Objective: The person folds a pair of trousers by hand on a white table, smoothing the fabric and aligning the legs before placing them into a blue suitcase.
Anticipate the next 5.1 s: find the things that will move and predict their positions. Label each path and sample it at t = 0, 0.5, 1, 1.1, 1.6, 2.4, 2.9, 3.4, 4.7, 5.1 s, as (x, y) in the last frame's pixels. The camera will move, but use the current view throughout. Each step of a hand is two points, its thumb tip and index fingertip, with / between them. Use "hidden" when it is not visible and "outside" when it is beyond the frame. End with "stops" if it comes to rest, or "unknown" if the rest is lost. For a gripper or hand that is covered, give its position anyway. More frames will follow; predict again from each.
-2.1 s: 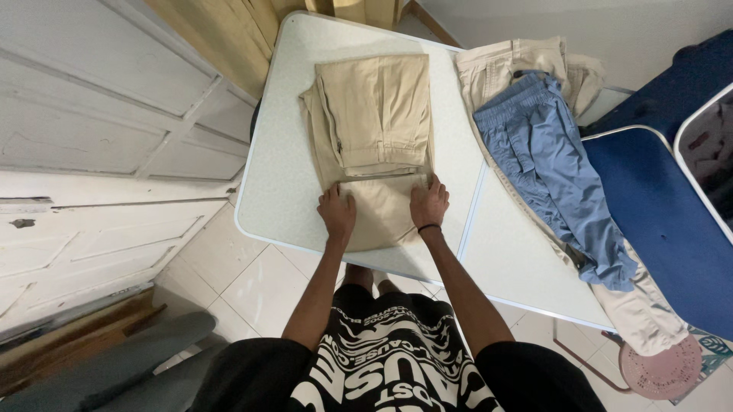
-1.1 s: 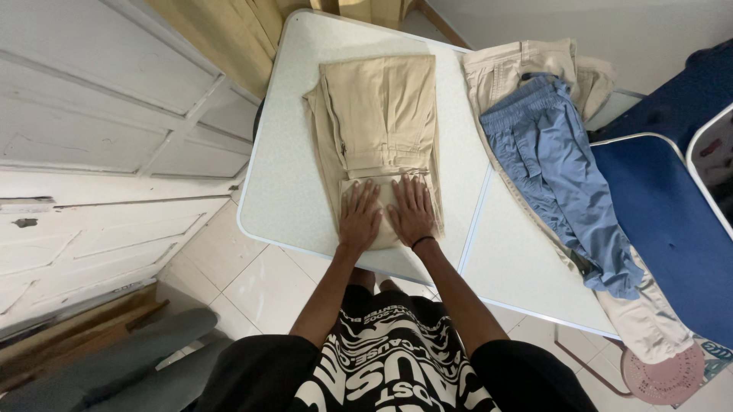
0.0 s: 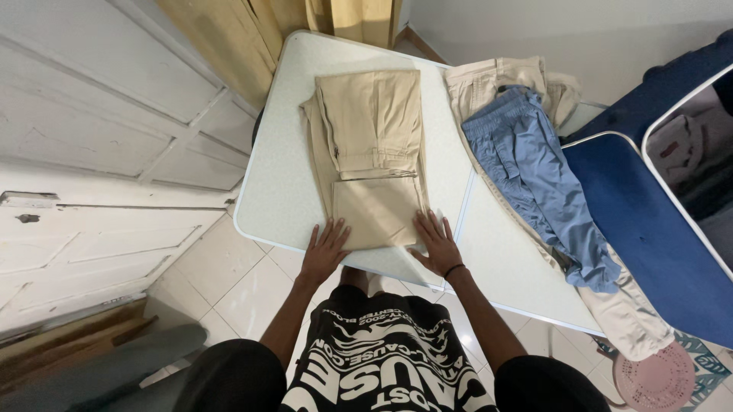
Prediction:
khaki trousers: (370, 160) (370, 166) (371, 174) (370, 174) (369, 146) (382, 125) (378, 124) (381, 128) (378, 137) (385, 157)
left hand: (349, 252)/(348, 227) (342, 251)/(343, 240) (338, 243)/(337, 232) (337, 235)/(335, 224) (330, 172)/(326, 166) (347, 124)/(344, 124) (378, 142)/(377, 121) (383, 145)/(377, 119) (359, 158)/(349, 136) (370, 190)/(358, 175)
right hand: (411, 250)/(417, 218) (422, 248)/(420, 236) (431, 245)/(432, 236) (432, 237)/(432, 228) (424, 167)/(425, 161) (423, 118)/(426, 116) (411, 123)/(409, 111) (387, 142)/(396, 119) (392, 185)/(395, 167) (409, 177)/(414, 163)

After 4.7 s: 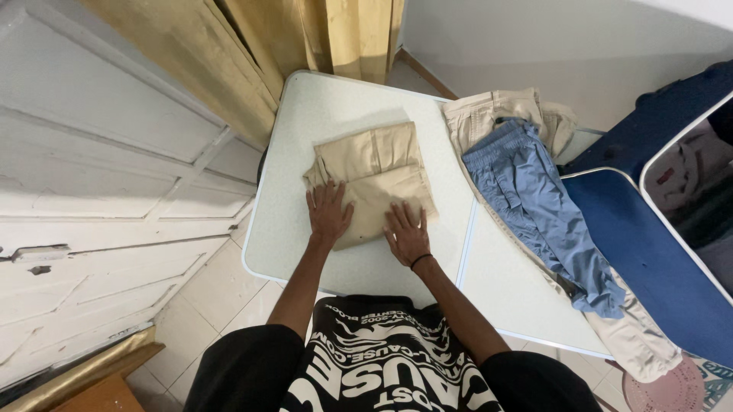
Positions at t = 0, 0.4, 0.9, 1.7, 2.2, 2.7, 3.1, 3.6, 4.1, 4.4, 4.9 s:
khaki trousers: (370, 184) (378, 203) (382, 210) (385, 208) (387, 211) (390, 212) (388, 214) (382, 211) (404, 217) (397, 220) (391, 226)
left hand: (352, 205)/(341, 183) (364, 235)/(352, 220) (369, 245)/(365, 224) (372, 218)/(367, 196) (400, 187)/(403, 165) (403, 186)/(403, 163) (399, 186)/(399, 164) (371, 188)/(362, 169) (372, 212)/(359, 213) (386, 193)/(386, 172) (393, 197)/(391, 171)
right hand: (385, 231)/(388, 213) (402, 222)/(406, 207) (391, 231)/(401, 209) (397, 217)/(403, 195) (397, 193)/(405, 169) (409, 190)/(429, 166) (415, 213)/(432, 189) (411, 244)/(406, 220) (418, 209)/(417, 188) (404, 200)/(407, 178) (397, 196)/(407, 172)

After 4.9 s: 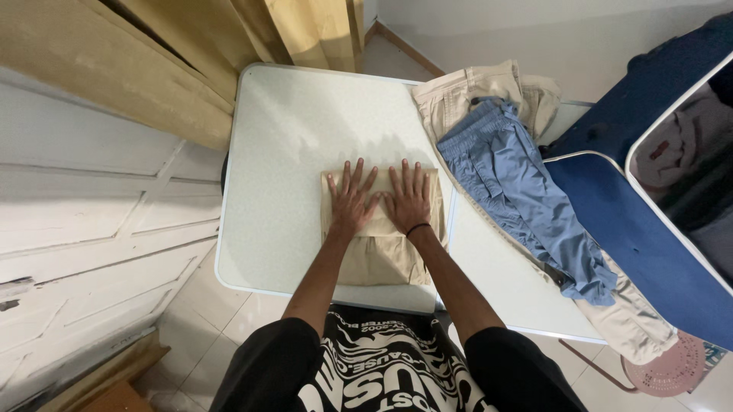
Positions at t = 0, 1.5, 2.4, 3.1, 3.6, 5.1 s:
left hand: (381, 196)/(376, 168) (378, 223)/(373, 199) (335, 243)/(336, 224) (339, 219)/(323, 220) (337, 223)/(314, 209) (371, 255)/(365, 230)
right hand: (384, 194)/(393, 167) (388, 227)/(403, 201) (420, 243)/(420, 222) (418, 222)/(452, 217) (417, 223)/(446, 212) (387, 254)/(402, 230)

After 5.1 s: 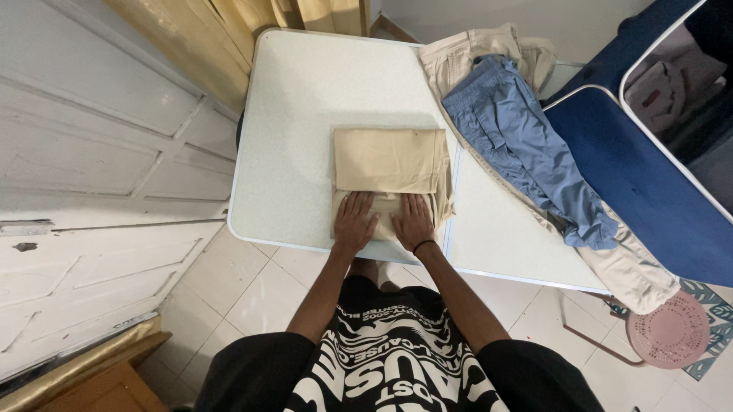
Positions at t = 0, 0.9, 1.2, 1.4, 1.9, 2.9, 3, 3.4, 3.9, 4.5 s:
left hand: (377, 216)/(371, 192) (381, 198)/(376, 191) (384, 205)/(380, 197) (382, 215)/(382, 195) (373, 218)/(367, 194) (364, 238)/(355, 211) (358, 246)/(349, 218) (352, 235)/(350, 216) (379, 187)/(377, 168) (393, 168)/(393, 142)
right hand: (393, 216)/(407, 192) (400, 205)/(410, 195) (391, 206)/(401, 192) (391, 213)/(402, 191) (400, 214)/(415, 191) (402, 233)/(415, 203) (408, 243)/(417, 210) (417, 234)/(419, 211) (411, 190)/(417, 170) (397, 167)/(409, 144)

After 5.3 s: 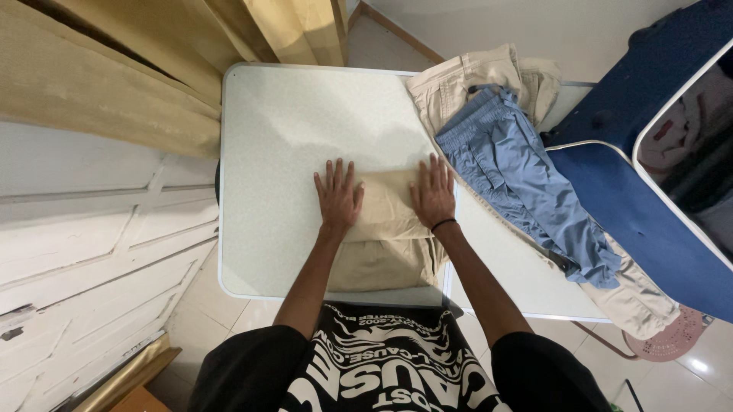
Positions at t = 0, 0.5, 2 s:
khaki trousers: (386, 230) (389, 229) (386, 196)
left hand: (363, 187)/(353, 163) (375, 190)/(364, 164) (341, 211)/(332, 192)
right hand: (413, 184)/(425, 162) (397, 192)/(409, 165) (437, 205)/(437, 182)

